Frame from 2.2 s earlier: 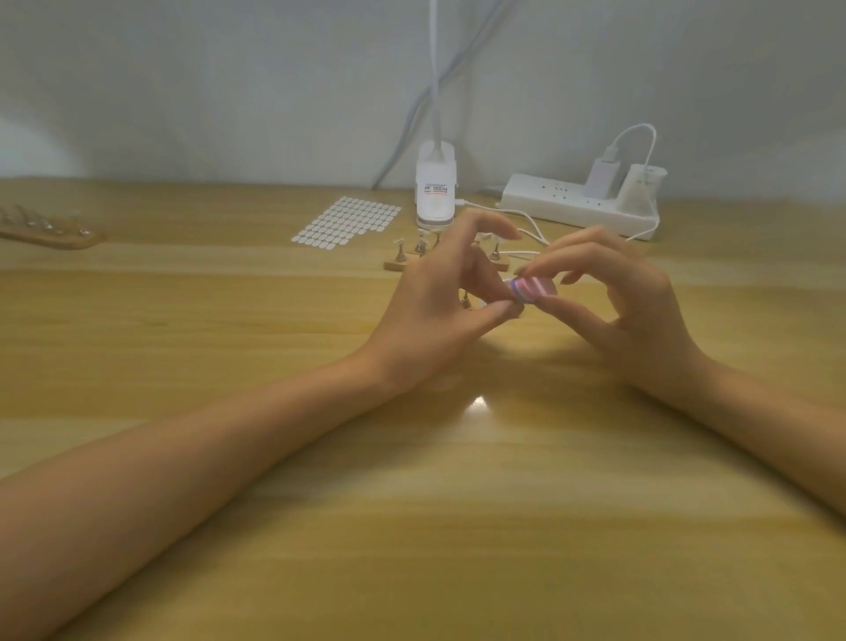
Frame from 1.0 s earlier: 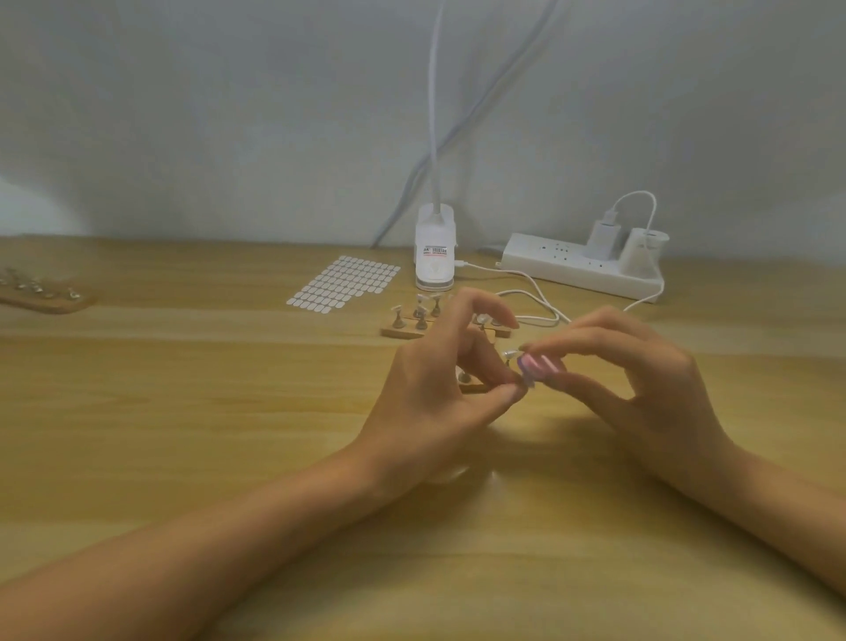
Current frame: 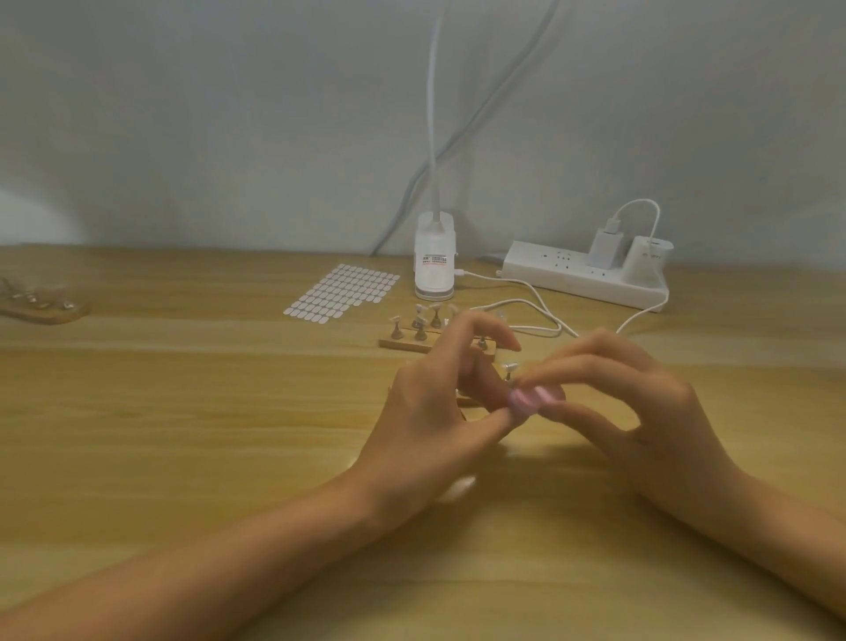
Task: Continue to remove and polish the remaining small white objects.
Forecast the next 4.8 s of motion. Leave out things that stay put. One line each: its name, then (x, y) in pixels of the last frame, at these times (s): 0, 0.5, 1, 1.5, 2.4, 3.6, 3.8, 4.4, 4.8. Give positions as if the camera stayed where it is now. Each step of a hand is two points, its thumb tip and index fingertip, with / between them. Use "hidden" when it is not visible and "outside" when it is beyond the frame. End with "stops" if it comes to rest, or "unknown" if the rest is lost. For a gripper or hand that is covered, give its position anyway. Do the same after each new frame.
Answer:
pink oval nail buffer: (535, 398) (539, 381) (539, 400) (540, 387) (543, 393) (549, 381) (548, 382) (552, 375) (556, 370)
left hand: (544, 399)/(523, 348) (529, 405)/(517, 351) (535, 402)/(516, 350) (538, 400)/(515, 346) (542, 404)/(516, 352) (542, 401)/(509, 345) (542, 401)/(509, 345) (542, 403)/(511, 351) (537, 391)/(508, 328)
right hand: (539, 401)/(524, 375) (540, 395)/(526, 372) (537, 396)/(525, 371) (545, 393)/(526, 371) (540, 394)/(525, 377) (548, 392)/(529, 370) (549, 392)/(531, 367) (549, 381)/(537, 362) (558, 375)/(547, 352)

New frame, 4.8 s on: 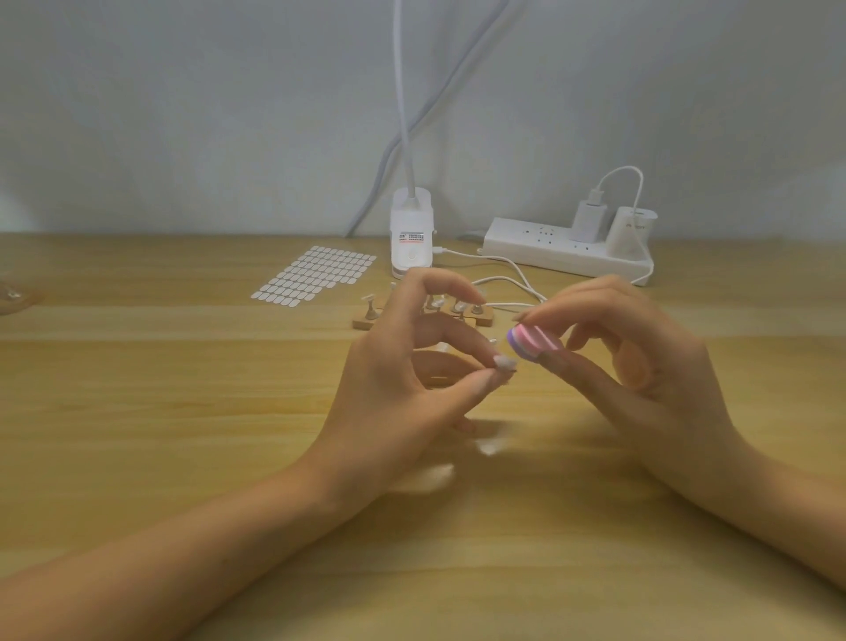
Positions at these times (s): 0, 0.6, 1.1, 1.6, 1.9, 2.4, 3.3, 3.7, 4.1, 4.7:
pink oval nail buffer: (534, 341) (534, 344) (524, 363) (519, 374) (529, 354) (508, 399) (523, 361) (522, 365) (518, 375) (525, 362)
small white nail tip on metal stand: (504, 363) (507, 360) (510, 366) (512, 373) (513, 376) (514, 378) (515, 382) hidden hidden hidden
left hand: (514, 364)/(482, 297) (507, 367)/(477, 279) (514, 377)/(483, 309) (522, 375)/(487, 309) (517, 381)/(486, 311) (537, 381)/(489, 314) (528, 383)/(482, 322) (527, 386)/(478, 324) stops
right hand: (536, 347)/(524, 321) (533, 353)/(522, 323) (530, 364)/(512, 340) (530, 368)/(509, 341) (531, 362)/(513, 339) (520, 375)/(504, 353) (528, 369)/(508, 348) (525, 368)/(510, 349) (523, 371)/(505, 349) (526, 368)/(512, 341)

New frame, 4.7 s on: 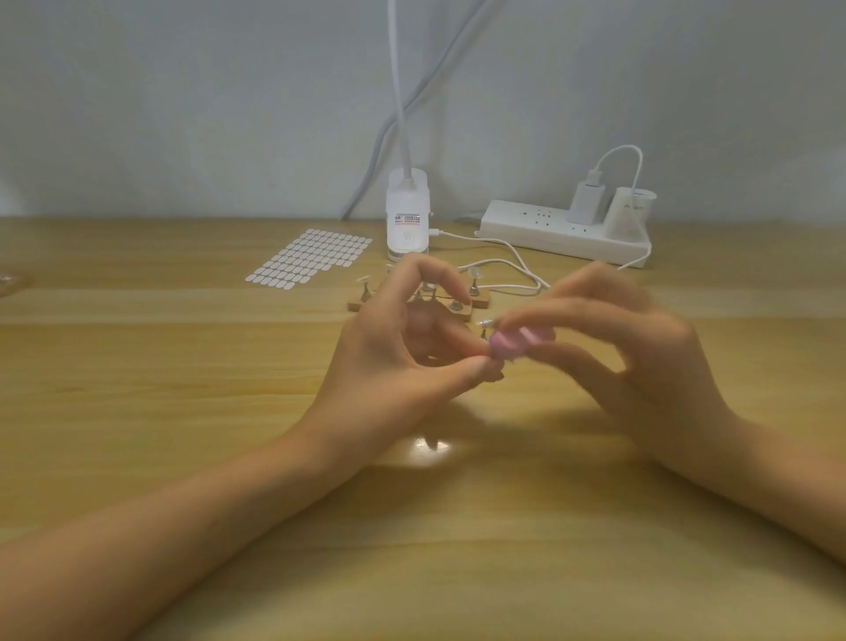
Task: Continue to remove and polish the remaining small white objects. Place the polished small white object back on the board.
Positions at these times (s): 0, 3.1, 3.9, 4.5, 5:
pink oval nail buffer: (521, 341) (538, 319) stops
small white nail tip on metal stand: hidden (498, 360) (428, 362) stops
left hand: (521, 369)/(470, 305) (517, 378)/(512, 308) (437, 375)/(440, 306) (438, 369)/(448, 300) (439, 360)/(459, 280)
right hand: (521, 347)/(507, 320) outside (600, 351)/(588, 344) (555, 347)/(555, 345) (539, 328)/(524, 314)

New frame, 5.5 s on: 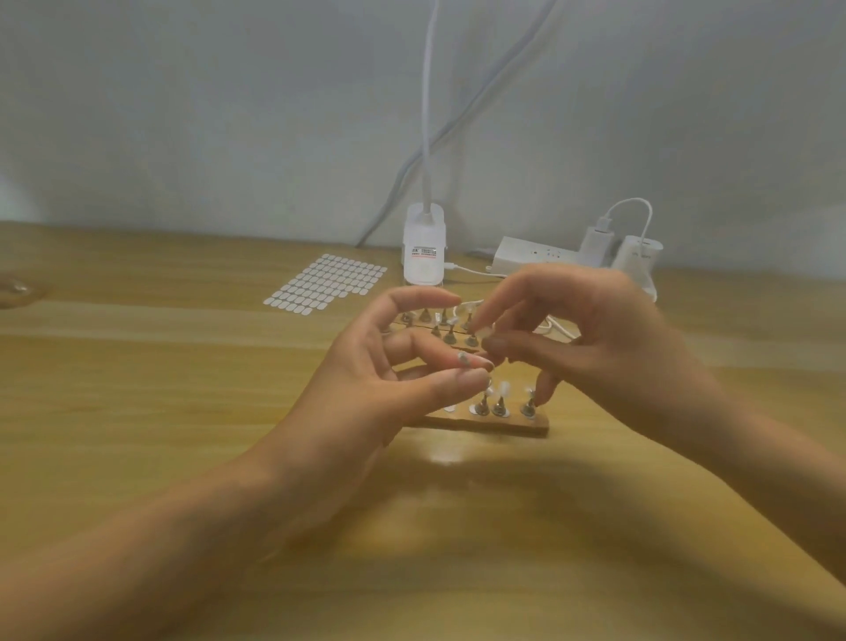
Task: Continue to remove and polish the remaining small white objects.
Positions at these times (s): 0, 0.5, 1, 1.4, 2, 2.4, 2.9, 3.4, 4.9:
pink oval nail buffer: (550, 358) (550, 358) (550, 358) (550, 358) (550, 358) (554, 358) (567, 332) (588, 333) (503, 369)
small white nail tip on metal stand: (472, 361) (466, 360) (475, 378) (472, 381) (457, 389) (444, 394) hidden hidden hidden
white nail tip on metal stand: (530, 402) (530, 402) (530, 402) (530, 402) (530, 402) (530, 402) (503, 393) (499, 387) (479, 382)
left hand: (494, 389)/(465, 295) (496, 376)/(463, 282) (500, 384)/(463, 256) (487, 394)/(454, 253) (460, 389)/(463, 295) (454, 425)/(467, 320) (553, 415)/(561, 311) (537, 384)/(566, 299) (489, 393)/(445, 320)
right hand: (482, 344)/(478, 335) (495, 344)/(486, 329) (478, 382)/(471, 356) (479, 384)/(474, 369) (544, 355)/(538, 332) (538, 358)/(535, 348) (580, 319)/(552, 314) (580, 309)/(582, 316) (499, 386)/(497, 358)

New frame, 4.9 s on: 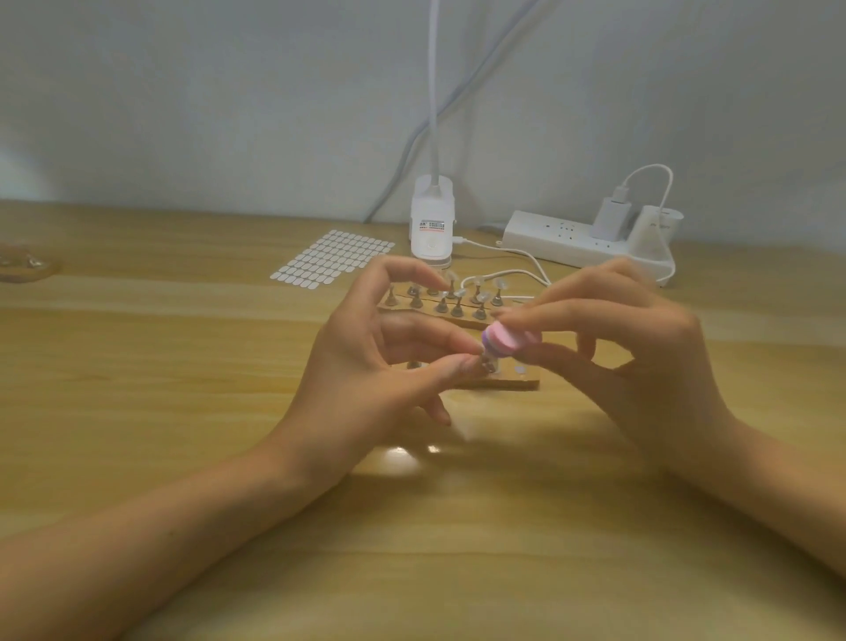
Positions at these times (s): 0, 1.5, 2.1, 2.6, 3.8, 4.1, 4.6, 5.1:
pink oval nail buffer: (510, 337) (533, 340) (535, 342) (541, 344) (522, 373) (518, 375) (532, 362) (509, 409)
left hand: (494, 359)/(449, 286) (490, 365)/(443, 307) (487, 364)/(432, 312) (481, 364)/(427, 313) (511, 380)/(441, 314) (515, 389)/(445, 317) (513, 386)/(442, 318) (517, 389)/(452, 323)
right hand: (505, 353)/(503, 324) (508, 344)/(504, 305) (507, 348)/(502, 314) (516, 339)/(514, 309) (500, 372)/(496, 329) (502, 368)/(494, 329) (506, 367)/(499, 325) (498, 384)/(485, 348)

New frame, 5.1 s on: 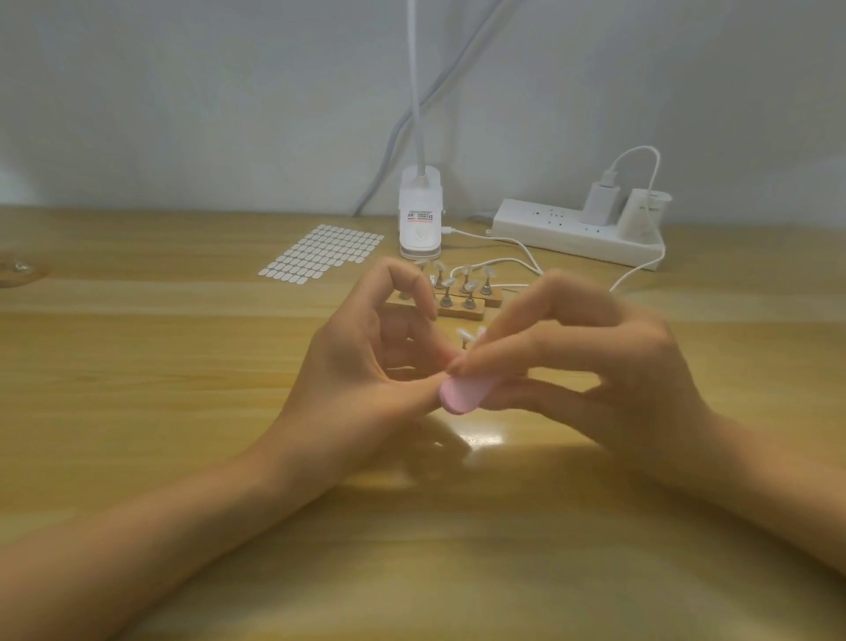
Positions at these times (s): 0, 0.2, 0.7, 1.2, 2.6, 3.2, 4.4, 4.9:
pink oval nail buffer: (469, 390) (468, 391) (498, 323) (509, 312) (468, 383) (492, 323) (476, 361) (476, 356)
white nail tip on metal stand: hidden hidden (476, 356) (459, 345) hidden (472, 352) hidden hidden
left hand: (499, 374)/(433, 311) (499, 373)/(433, 312) (488, 366)/(428, 312) (485, 354)/(445, 291) (502, 366)/(447, 291) stops
right hand: (483, 370)/(468, 336) (481, 369)/(467, 334) (497, 337)/(488, 302) (512, 319)/(501, 290) (476, 369)/(463, 343) (486, 339)/(479, 307) (479, 355)/(468, 325) (483, 353)/(469, 319)

